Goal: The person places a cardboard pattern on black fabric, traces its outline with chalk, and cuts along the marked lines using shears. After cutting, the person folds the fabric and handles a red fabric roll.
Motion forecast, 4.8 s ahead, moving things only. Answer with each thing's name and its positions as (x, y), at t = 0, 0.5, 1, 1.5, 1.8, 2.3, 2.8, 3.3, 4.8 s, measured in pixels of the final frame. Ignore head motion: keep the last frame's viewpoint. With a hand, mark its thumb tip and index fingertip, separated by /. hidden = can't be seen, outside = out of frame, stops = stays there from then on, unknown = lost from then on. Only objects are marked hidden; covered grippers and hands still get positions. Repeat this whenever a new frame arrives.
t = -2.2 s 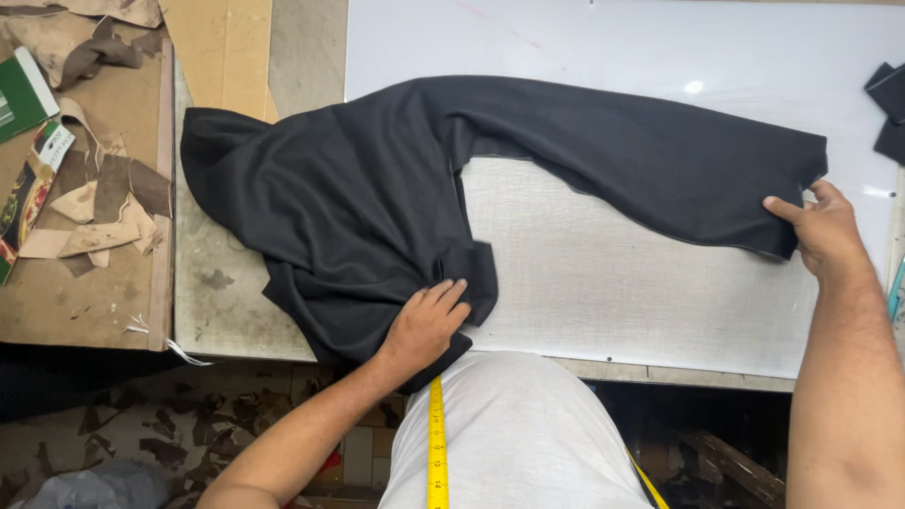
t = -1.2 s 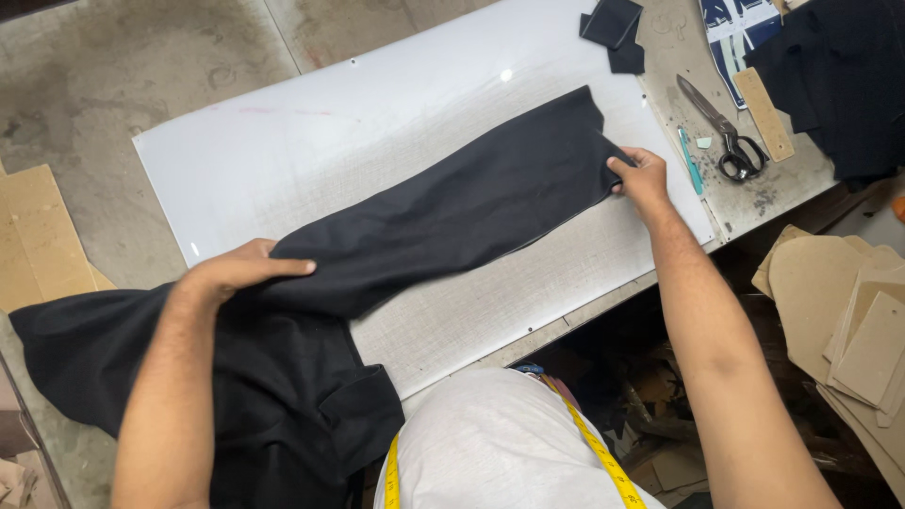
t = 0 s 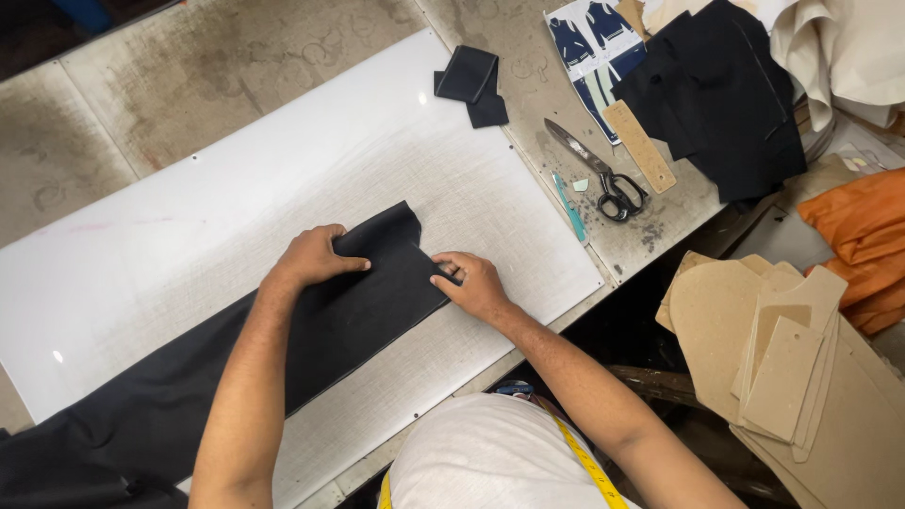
large black fabric piece: (191, 389) (197, 381) (216, 382) (197, 419) (200, 403) (165, 434) (199, 409) (194, 423) (262, 371)
left hand: (370, 268)/(347, 240) (362, 217)/(347, 212) (365, 218)/(350, 218) (357, 217)/(348, 215) (335, 246)/(300, 247) (249, 314)/(210, 306) (357, 265)/(356, 250) (242, 300)/(241, 297) (450, 341)/(441, 318)
right hand: (435, 281)/(435, 261) (446, 267)/(444, 253) (447, 269)/(445, 247) (445, 272)/(444, 255) (454, 258)/(450, 249) (444, 269)/(444, 250) (447, 271)/(444, 258) (443, 265)/(449, 266) (623, 228)/(623, 218)

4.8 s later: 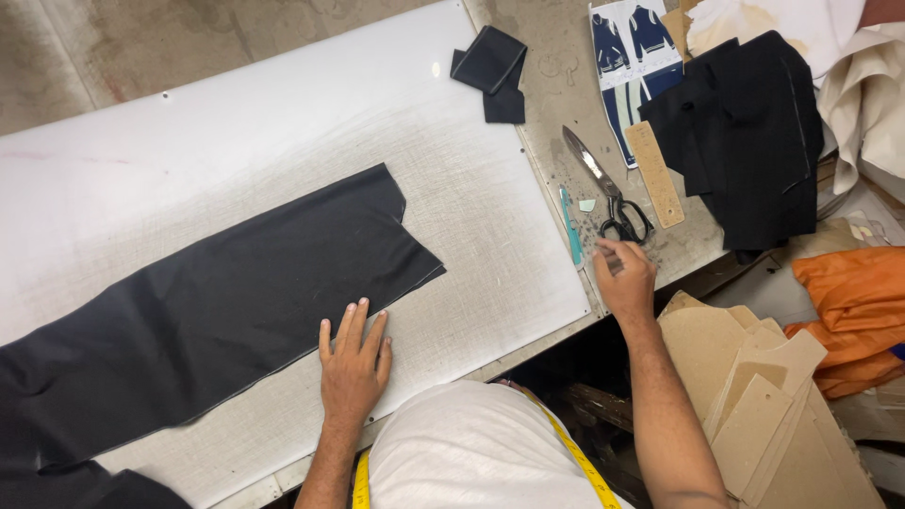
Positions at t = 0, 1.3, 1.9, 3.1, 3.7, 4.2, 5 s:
large black fabric piece: (163, 346) (1, 457) (53, 387) stops
rectangular cardboard template: (655, 174) hidden (642, 165) (330, 299) (365, 275) (341, 289) (335, 292)
teal utility knife: (570, 226) (570, 226) (570, 226) (570, 226) (555, 194) (449, 281) (415, 265)
left hand: (388, 341)/(384, 316) (75, 469)/(33, 499) (141, 415)/(124, 406) (329, 326)/(322, 306) (367, 299)/(368, 282) (376, 295)/(375, 270) (373, 290)/(388, 264)
right hand: (598, 253)/(600, 242) (579, 220)/(606, 208) (636, 199)/(644, 186) (443, 253)/(448, 240) (560, 214)/(563, 199) (441, 271)/(436, 244) (412, 276)/(407, 250)

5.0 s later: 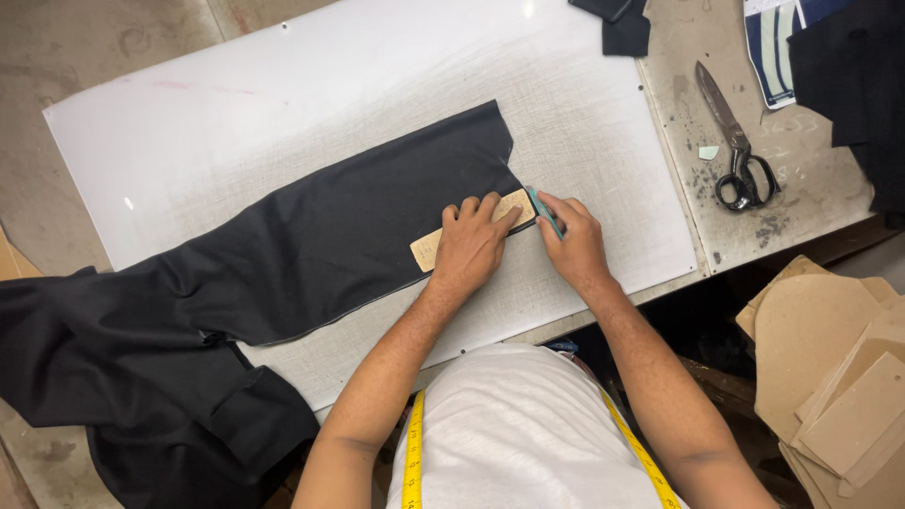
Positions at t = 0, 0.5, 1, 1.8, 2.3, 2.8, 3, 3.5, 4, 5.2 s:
rectangular cardboard template: (472, 230) (476, 232) (470, 228) (464, 234) (453, 228) (444, 233) (445, 238) (443, 194) (440, 200) (307, 238)
teal utility knife: (546, 213) (552, 258) (588, 234) (549, 218) (407, 230) (536, 181) (559, 197) (412, 238) (394, 233) (512, 168)
left hand: (498, 234)/(516, 210) (507, 232)/(517, 206) (460, 256)/(460, 229) (420, 267)/(414, 247) (460, 293)/(430, 260) (459, 293)/(425, 262) (425, 272)/(414, 254) (395, 211)/(452, 178) (413, 196)/(447, 189) (284, 265)/(276, 234)
right hand: (539, 224)/(538, 197) (559, 275)/(550, 250) (596, 251)/(583, 221) (525, 224)/(524, 212) (405, 237)/(396, 229) (542, 180)/(524, 179) (548, 204)/(541, 192) (400, 247)/(396, 223) (388, 243)/(385, 223) (480, 189)/(496, 186)

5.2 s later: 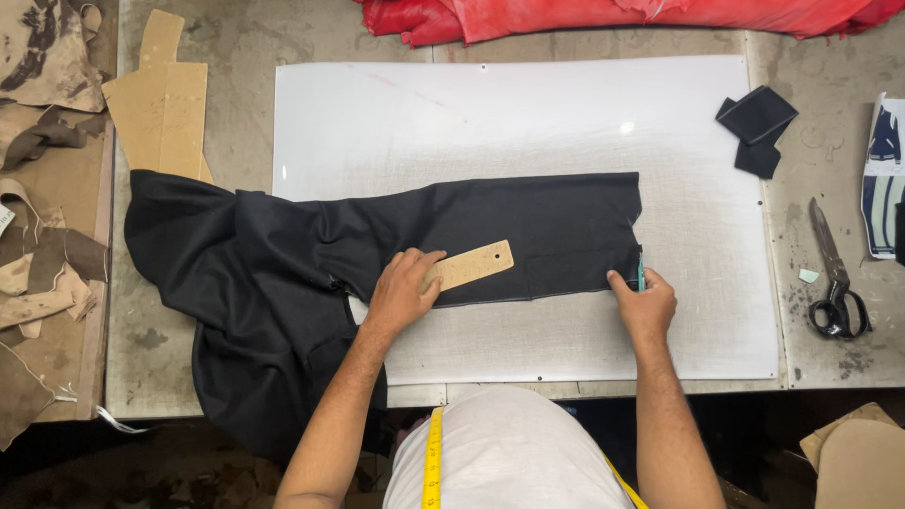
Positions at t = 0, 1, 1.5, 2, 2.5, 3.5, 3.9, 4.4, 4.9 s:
large black fabric piece: (346, 247) (340, 244) (324, 223) (308, 217) (309, 240) stops
rectangular cardboard template: (464, 267) (464, 278) (455, 259) (465, 221) (456, 231) (456, 258) (465, 263) (459, 268) (464, 276)
teal utility knife: (641, 273) (494, 298) (468, 279) (479, 237) (497, 246) (538, 266) (544, 275) (497, 255) (421, 261)
black fabric strip: (583, 276) (631, 265) stops
left hand: (438, 282)/(440, 255) (366, 293)/(359, 300) (369, 256)/(354, 243) (339, 236)/(304, 226) (421, 264)/(420, 248) (407, 274)/(404, 254) (419, 282)/(418, 264) (446, 314)/(434, 280) (458, 326)/(444, 293)
right hand: (611, 280)/(625, 283) (479, 307)/(475, 285) (457, 278)/(446, 263) (459, 227)/(453, 214) (476, 213)/(474, 199) (522, 269)/(523, 256) (527, 272)/(528, 265) (498, 268)/(493, 246) (440, 285)/(414, 263)

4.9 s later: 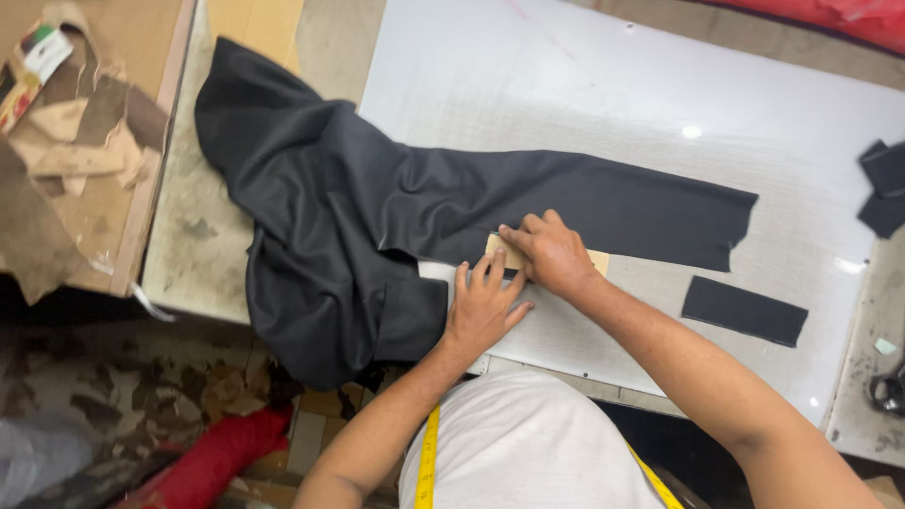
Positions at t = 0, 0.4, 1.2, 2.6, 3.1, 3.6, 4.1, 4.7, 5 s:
rectangular cardboard template: (547, 259) (542, 252) (570, 283) (576, 205) (557, 215) (568, 225) stops
teal utility knife: (509, 235) (632, 251) (528, 296) (639, 283) (861, 373) outside outside outside outside
black fabric strip: (745, 311) (745, 311) (745, 311) (745, 311) (745, 311) (902, 396) outside outside outside
black fabric strip: hidden hidden hidden (564, 286) (760, 350) (840, 372) (902, 377) outside outside
left hand: (530, 309)/(523, 272) (532, 299)/(521, 264) (553, 270)/(594, 285) (556, 235)/(558, 205) (570, 240)/(574, 222) (828, 386)/(835, 351) (893, 394)/(889, 367) outside outside
right hand: (522, 264)/(502, 234) (662, 283)/(643, 260) (525, 305)/(531, 283) (609, 287)/(623, 284) (834, 370)/(869, 361) outside outside outside outside

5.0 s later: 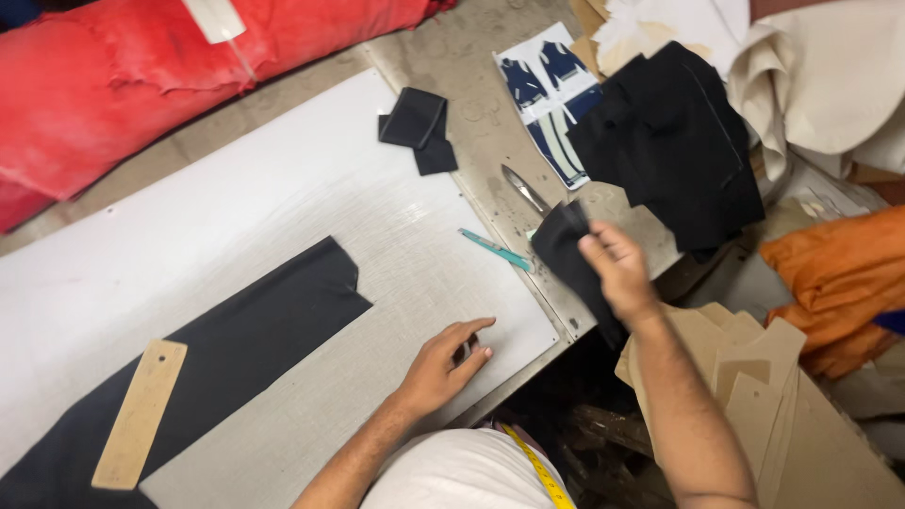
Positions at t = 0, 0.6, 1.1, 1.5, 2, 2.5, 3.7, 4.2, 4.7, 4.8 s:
large black fabric piece: (198, 382) (198, 382) (198, 382) (198, 382) outside outside (119, 466) outside (64, 442) (38, 477)
rectangular cardboard template: (140, 414) (140, 414) (140, 414) (140, 414) (140, 414) (94, 416) outside stops
teal utility knife: (496, 250) (496, 250) (465, 272) (302, 384) (236, 443) stops
left hand: (485, 354)/(483, 317) outside/(199, 497) outside outside outside outside outside outside outside outside
right hand: (586, 243)/(579, 228) (481, 250)/(479, 236) (484, 275)/(485, 260) (341, 355)/(341, 345) (234, 396)/(214, 386) (84, 451)/(73, 434) unknown

